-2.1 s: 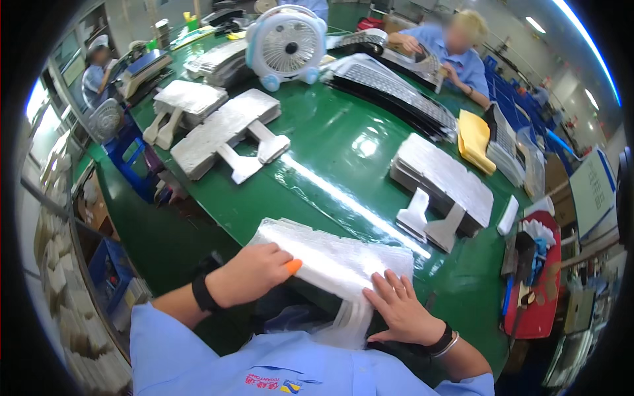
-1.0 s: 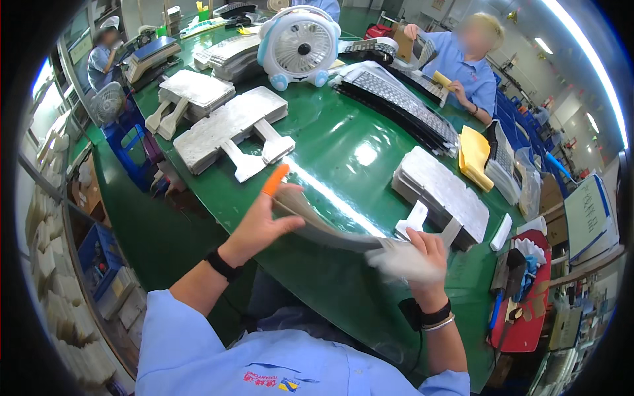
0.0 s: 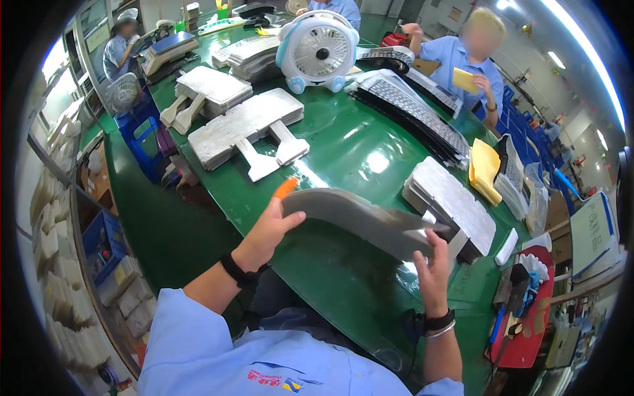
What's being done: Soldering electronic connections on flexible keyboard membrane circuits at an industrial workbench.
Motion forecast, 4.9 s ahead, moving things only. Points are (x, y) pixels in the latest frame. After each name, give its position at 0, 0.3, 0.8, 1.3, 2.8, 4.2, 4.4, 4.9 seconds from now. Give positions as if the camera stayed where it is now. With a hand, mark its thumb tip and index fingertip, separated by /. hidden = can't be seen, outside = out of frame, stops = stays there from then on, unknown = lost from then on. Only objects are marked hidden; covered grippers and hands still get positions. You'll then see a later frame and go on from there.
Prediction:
stack of silvery membrane sheets: (359, 218) (342, 237) (349, 232) (347, 230) (296, 260) (241, 124) (245, 119) (245, 119)
left hand: (306, 216)/(300, 184) (293, 206)/(296, 189) (287, 216)/(288, 192) (282, 215)/(287, 199) (278, 258)/(283, 236) (223, 117)/(229, 102) (216, 115)/(215, 98) unknown
right hand: (416, 253)/(427, 232) (418, 257)/(420, 244) (415, 254)/(423, 240) (420, 252)/(423, 240) (314, 294)/(302, 292) (369, 312)/(360, 311) stops

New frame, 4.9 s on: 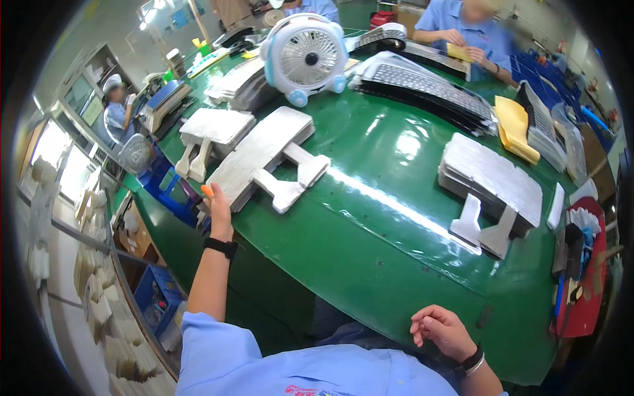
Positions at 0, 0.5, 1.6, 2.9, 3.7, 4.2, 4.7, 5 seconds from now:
blue soldering iron: (561, 283) (561, 283) (561, 283) (561, 283) (561, 283) (561, 285) (583, 297) (571, 311)
translucent keyboard membrane sheet: hidden hidden hidden hidden (532, 194) (507, 188) (502, 234) (468, 287)
right hand: (428, 318)/(417, 318) (562, 309)/(572, 293) (538, 313)/(535, 306) (533, 310)/(529, 304) (557, 294)/(553, 290) (563, 289)/(558, 279) (587, 306)/(580, 302) (591, 307)/(586, 302)

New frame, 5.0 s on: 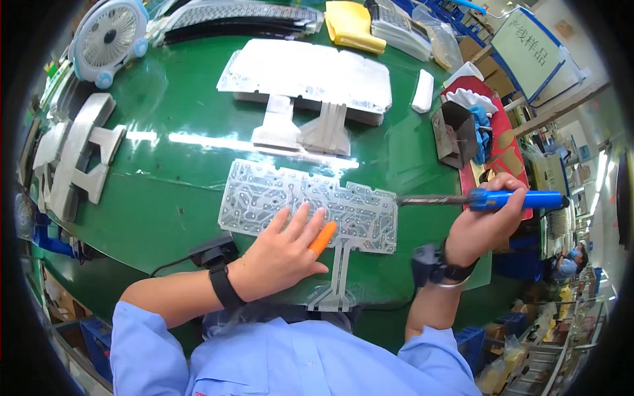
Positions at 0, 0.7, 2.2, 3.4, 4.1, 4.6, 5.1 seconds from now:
blue soldering iron: (485, 200) (406, 212) (467, 196) (419, 232) (396, 224) (453, 208) (479, 201)
translucent keyboard membrane sheet: (309, 206) (302, 201) (215, 204) stops
translucent keyboard membrane sheet: (307, 72) (307, 72) (307, 72) (303, 207) (305, 207) (306, 206) (318, 263)
left hand: (322, 268)/(321, 226) (332, 276)/(337, 226) (218, 271)/(224, 212) (325, 278)/(326, 233) unknown
right hand: (521, 188)/(508, 184) (446, 195)/(440, 196) (507, 186)/(486, 185) (455, 223)/(449, 211) (427, 205)/(428, 201) (500, 193)/(479, 191) (519, 195)/(503, 187)

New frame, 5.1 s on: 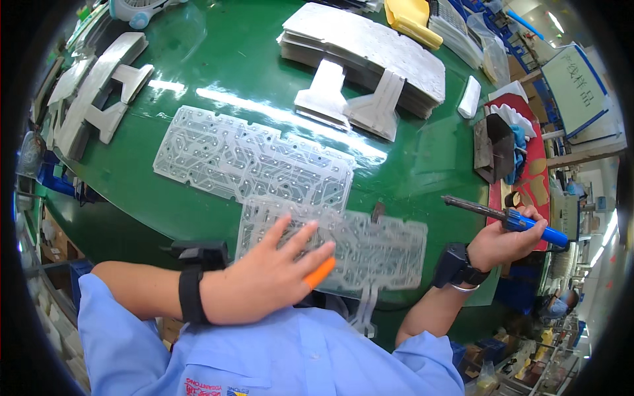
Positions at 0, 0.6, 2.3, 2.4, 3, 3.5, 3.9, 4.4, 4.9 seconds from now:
blue soldering iron: (511, 219) (510, 219) (503, 239) (497, 239) (458, 223) (496, 225) (508, 222) (513, 223) (506, 223)
translucent keyboard membrane sheet: (335, 246) (252, 168) (237, 158) (237, 158) (237, 158) (237, 158) (237, 158) hidden hidden
translucent keyboard membrane sheet: (369, 45) (369, 45) (339, 183) (337, 183) (336, 184) (340, 185) (337, 191) (291, 189) (250, 165)
left hand: (298, 289)/(323, 259) (193, 186)/(204, 168) (333, 246)/(343, 203) (335, 250)/(347, 204) (342, 262)/(354, 215) (352, 264)/(367, 226) (323, 260)/(345, 200) (233, 226)/(254, 211) (265, 113)/(280, 83)
right hand: (546, 223)/(532, 212) (545, 222)/(531, 215) (545, 243)/(531, 235) (538, 239)/(523, 230) (474, 209)/(471, 205) (534, 217)/(518, 214) (545, 222)/(528, 214) (547, 228)/(534, 220) (539, 223)/(524, 217)

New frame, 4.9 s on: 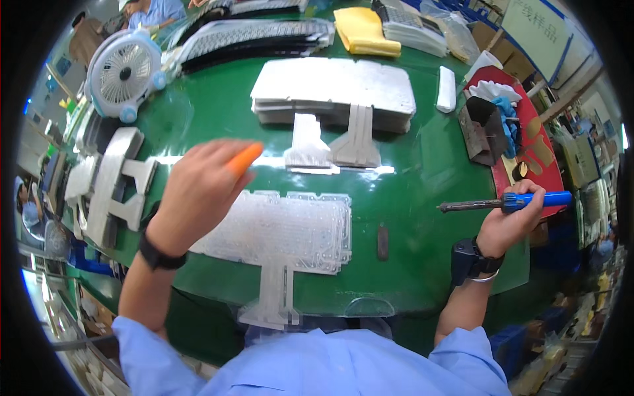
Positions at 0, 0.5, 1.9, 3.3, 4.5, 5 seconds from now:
blue soldering iron: (510, 202) (504, 202) (449, 228) (509, 198) (493, 180) (504, 186)
translucent keyboard membrane sheet: (334, 82) (332, 94) (343, 220) (274, 225) (284, 224) (284, 224)
left hand: (253, 184)/(256, 155) (298, 108)/(301, 104) (362, 286)/(358, 244) (218, 264)/(233, 250) (204, 242)/(200, 216) (300, 263)/(302, 211)
right hand: (543, 189)/(526, 189) (536, 190)/(521, 189) (446, 215)/(445, 212) (541, 188)/(527, 185) (525, 167)/(512, 167) (528, 176)/(509, 176)

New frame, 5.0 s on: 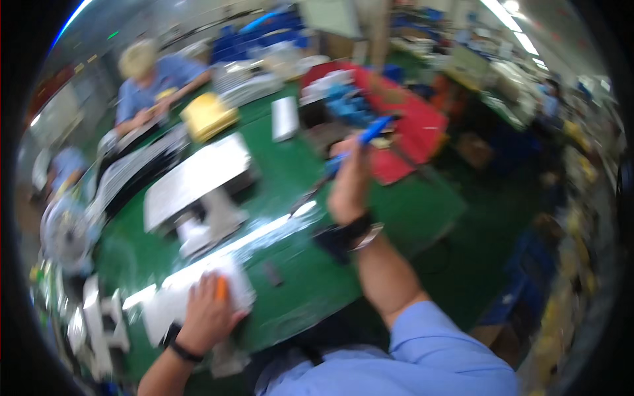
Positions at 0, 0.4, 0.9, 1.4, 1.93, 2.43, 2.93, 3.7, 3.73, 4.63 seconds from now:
blue soldering iron: (342, 160) (334, 155) (340, 163) (335, 163) (347, 168) (312, 209) (270, 245) (294, 220) (305, 212) (352, 163)
translucent keyboard membrane sheet: (196, 178) (196, 178) (196, 178) (195, 175) (189, 184) (240, 285) (246, 278) (245, 277) (245, 277) (272, 327)
left hand: (240, 318)/(217, 280) (231, 306)/(224, 277) (178, 200)/(173, 172) (181, 204)/(181, 194) (180, 205)/(184, 201) (276, 324)/(258, 291) (289, 328)/(269, 284) (294, 321)/(275, 281) (295, 319)/(276, 280) (284, 365)/(272, 337)
right hand: (356, 134)/(344, 148) (339, 136)/(331, 144) (344, 143)/(337, 152) (345, 141)/(335, 156) (363, 137)/(356, 147) (316, 172)/(320, 178) (257, 227)/(274, 219) (285, 190)/(294, 194) (298, 175)/(304, 183) (361, 126)/(357, 140)

